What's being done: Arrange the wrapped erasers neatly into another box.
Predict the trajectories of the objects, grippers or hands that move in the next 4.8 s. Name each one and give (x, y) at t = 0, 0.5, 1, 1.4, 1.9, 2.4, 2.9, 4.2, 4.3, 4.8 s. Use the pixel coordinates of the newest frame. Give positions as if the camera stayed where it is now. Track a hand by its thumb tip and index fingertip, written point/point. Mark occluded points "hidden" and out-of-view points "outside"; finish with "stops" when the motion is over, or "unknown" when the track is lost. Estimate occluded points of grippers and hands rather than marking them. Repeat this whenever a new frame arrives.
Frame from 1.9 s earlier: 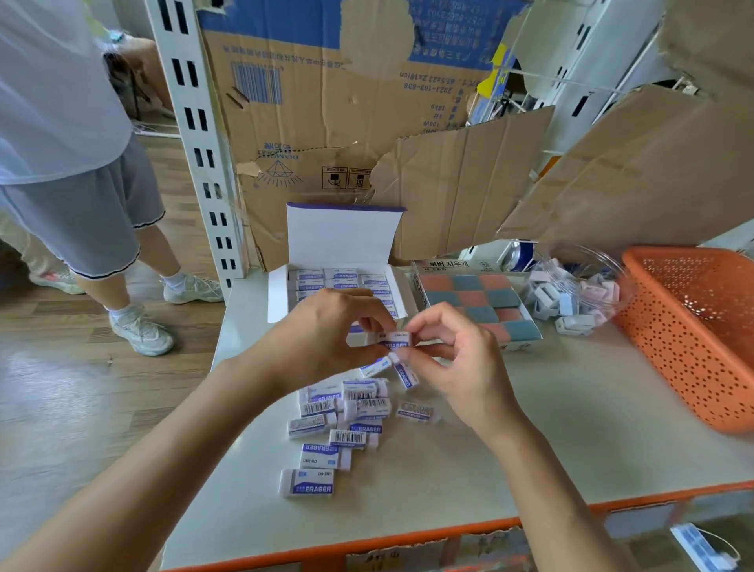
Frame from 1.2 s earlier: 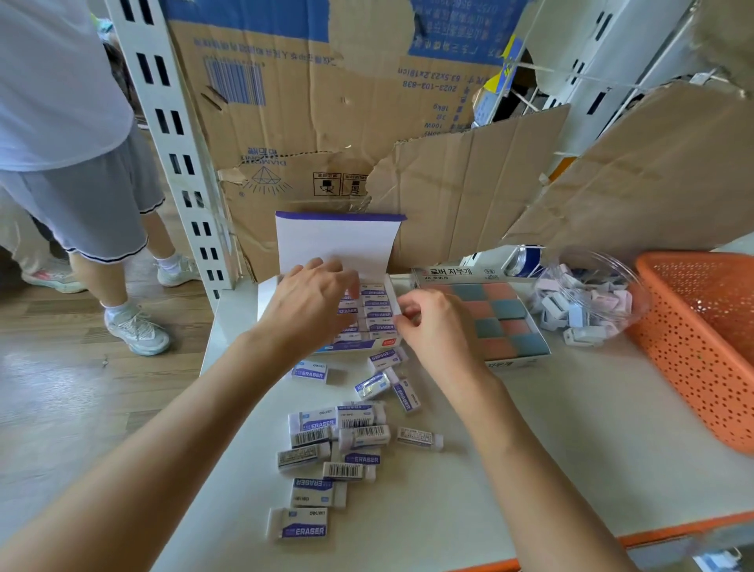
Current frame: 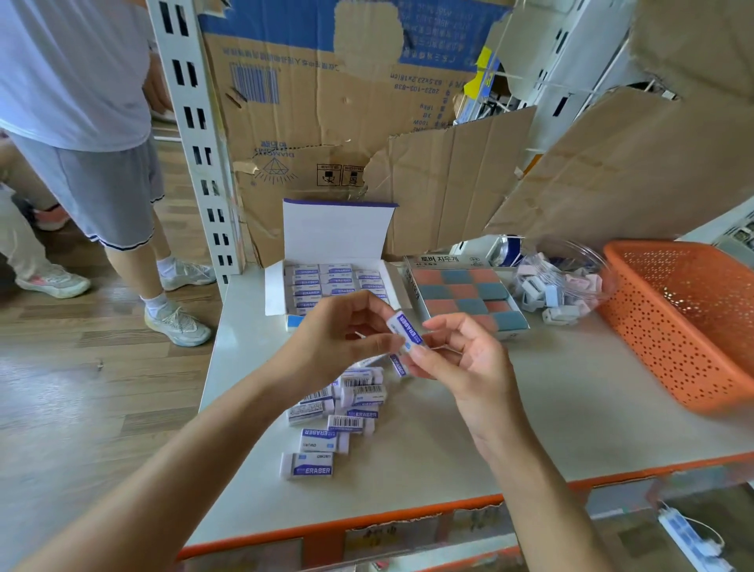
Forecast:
white and purple wrapped eraser: (405, 331) (396, 351) (391, 315) (348, 299) (346, 296) hidden hidden hidden hidden hidden
white and purple wrapped eraser: (398, 367) (398, 367) (398, 367) (398, 367) (398, 367) (398, 361) (403, 343) (349, 309) hidden hidden
left hand: (403, 344)/(401, 329) (396, 347)/(382, 319) (400, 331)/(400, 309) (357, 299)/(354, 280) (356, 299)/(354, 280) (374, 330)/(379, 315) (401, 354)/(404, 319) (364, 309)/(362, 293) (362, 310)/(367, 295) (354, 309)/(363, 297)
right hand: (404, 350)/(419, 331) (403, 342)/(390, 323) (402, 324)/(405, 309) (402, 295)/(399, 290) (396, 289)/(391, 280) (397, 368)/(399, 348) (411, 349)/(411, 331) (389, 293)/(388, 282) (387, 292)/(388, 284) (396, 323)/(391, 316)

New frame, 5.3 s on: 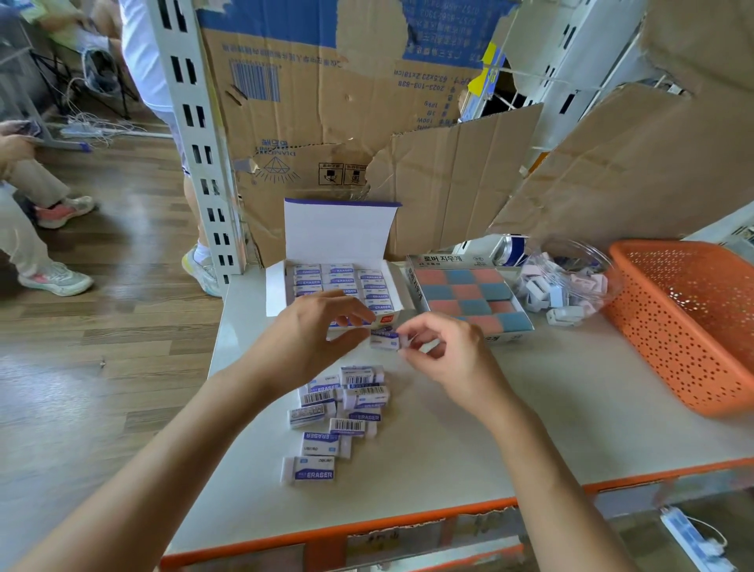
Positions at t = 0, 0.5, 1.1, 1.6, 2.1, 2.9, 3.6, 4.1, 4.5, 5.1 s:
white and purple wrapped eraser: (388, 341) (391, 307) (387, 286) hidden hidden hidden hidden hidden hidden hidden
white and purple wrapped eraser: (384, 334) (384, 334) (384, 334) (384, 334) (384, 334) (384, 334) (384, 334) (388, 351) (398, 328) (394, 308)
left hand: (372, 330)/(380, 316) (397, 322)/(383, 318) (381, 292)/(380, 272) (372, 268)/(371, 253) (371, 265)/(375, 256) (368, 257)/(369, 259) (361, 284)/(368, 275) (365, 306)/(373, 296) (389, 333)/(394, 326) (399, 319)/(397, 278)
right hand: (400, 351)/(396, 338) (389, 319)/(392, 313) (408, 277)/(405, 278) (389, 291)/(390, 289) (392, 292)/(388, 294) (396, 293)/(388, 290) (397, 341)/(385, 317) (397, 351)/(393, 341) (402, 334)/(408, 308) (406, 310)/(397, 298)

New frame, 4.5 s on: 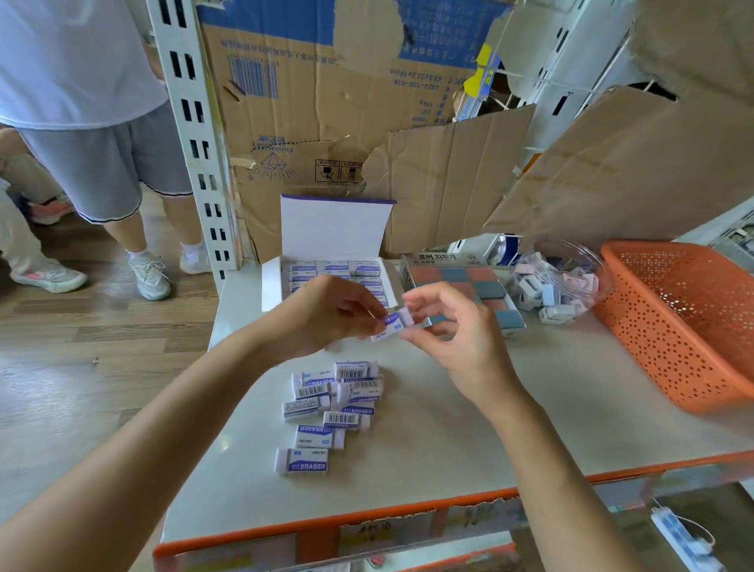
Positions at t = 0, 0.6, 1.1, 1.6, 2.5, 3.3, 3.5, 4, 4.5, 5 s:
white and purple wrapped eraser: (392, 323) (389, 304) (357, 279) (360, 279) (367, 279) stops
white and purple wrapped eraser: (302, 460) (302, 460) (302, 460) (302, 460) (302, 460) (337, 385) (359, 358) (380, 286) (371, 287) (369, 289)
left hand: (384, 328)/(389, 322) (393, 314)/(391, 274) (370, 280)/(368, 266) (372, 271)/(371, 255) (337, 412)/(338, 405) (341, 406)/(350, 381) (355, 369)/(353, 344) (355, 315)/(352, 279) (354, 310)/(352, 278) (332, 365)/(324, 362)
right hand: (396, 329)/(402, 303) (400, 307)/(391, 294) (396, 291)/(394, 293) (393, 293)/(390, 295) (377, 346)/(368, 334) (338, 386)/(351, 371) (367, 363)/(368, 346) (381, 285)/(382, 271) (374, 287)/(371, 282) (383, 315)/(380, 315)

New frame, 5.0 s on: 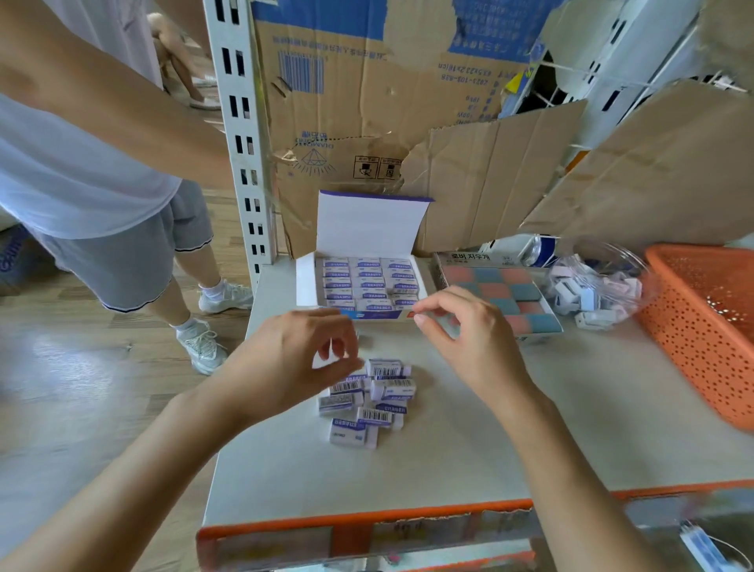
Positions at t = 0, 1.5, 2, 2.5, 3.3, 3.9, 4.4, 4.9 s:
white and purple wrapped eraser: (353, 434) (391, 359) (407, 292) (401, 295) (406, 303) (406, 303) hidden hidden
white and purple wrapped eraser: (339, 403) (339, 403) (339, 403) (339, 403) (337, 403) (362, 348) (416, 308) (409, 301)
left hand: (368, 361)/(359, 358) (374, 354)/(382, 349) (385, 303)/(382, 274) (383, 302)/(383, 277) (342, 407)/(345, 396) (373, 367)/(365, 349) (375, 305)/(381, 294) (379, 307)/(387, 280)
right hand: (417, 313)/(414, 313) (390, 370)/(388, 340) (410, 285)/(405, 270) (403, 290)/(404, 290) (405, 363)/(398, 358) (376, 366)/(370, 343) (413, 316)/(413, 296) (412, 297)/(404, 291)

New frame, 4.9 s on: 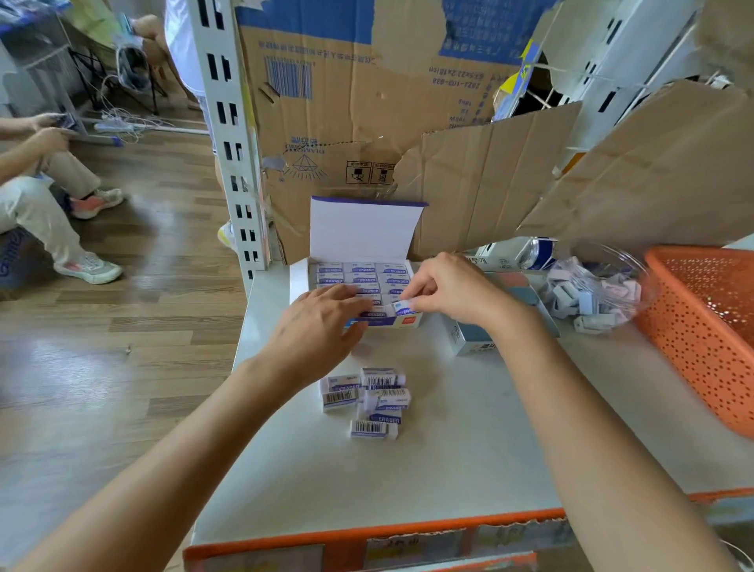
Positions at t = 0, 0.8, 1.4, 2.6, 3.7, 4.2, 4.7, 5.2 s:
white and purple wrapped eraser: (341, 397) (341, 397) (341, 397) (341, 397) (364, 326) (375, 309) (336, 265) (327, 264)
left hand: (372, 314)/(381, 287) (372, 318)/(380, 288) (395, 314)/(403, 283) (371, 330)/(383, 308) (373, 341)/(361, 338) (359, 298)/(362, 295) (317, 284)/(310, 250) (314, 285)/(309, 255)
right hand: (407, 303)/(399, 297) (393, 310)/(399, 306) (399, 307)/(399, 306) (407, 305)/(407, 302) (370, 342)/(366, 320) (371, 318)/(375, 299) (339, 261)/(341, 255) (337, 260)/(333, 252)

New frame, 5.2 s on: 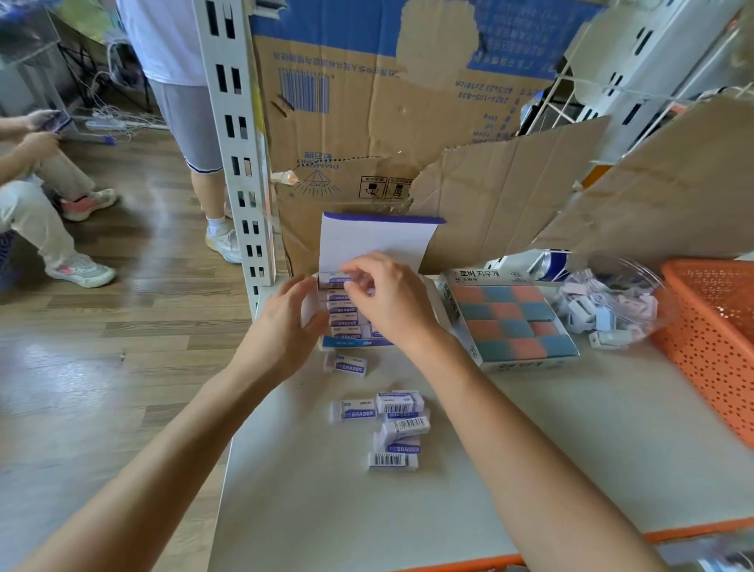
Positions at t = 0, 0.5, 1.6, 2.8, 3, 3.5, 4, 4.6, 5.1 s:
white and purple wrapped eraser: (346, 364) (348, 367) (347, 294) (338, 290) stops
white and purple wrapped eraser: (353, 409) (353, 409) (353, 409) (348, 408) (355, 380) (363, 307) (339, 303) (340, 303) (342, 310)
left hand: (325, 303)/(318, 270) (341, 394)/(354, 373) (331, 311)/(321, 279) (344, 409)/(347, 397) (345, 389)/(346, 370) (327, 321)/(310, 280) (331, 311)/(319, 279) (331, 313)/(320, 277) (408, 404)/(412, 374)
right hand: (348, 277)/(343, 267) (398, 340)/(391, 329) (354, 292)/(357, 279) (402, 359)/(392, 336) (367, 395)/(369, 349) (364, 307)/(368, 291) (351, 304)/(356, 275) (348, 305)/(348, 283) (410, 340)/(403, 316)

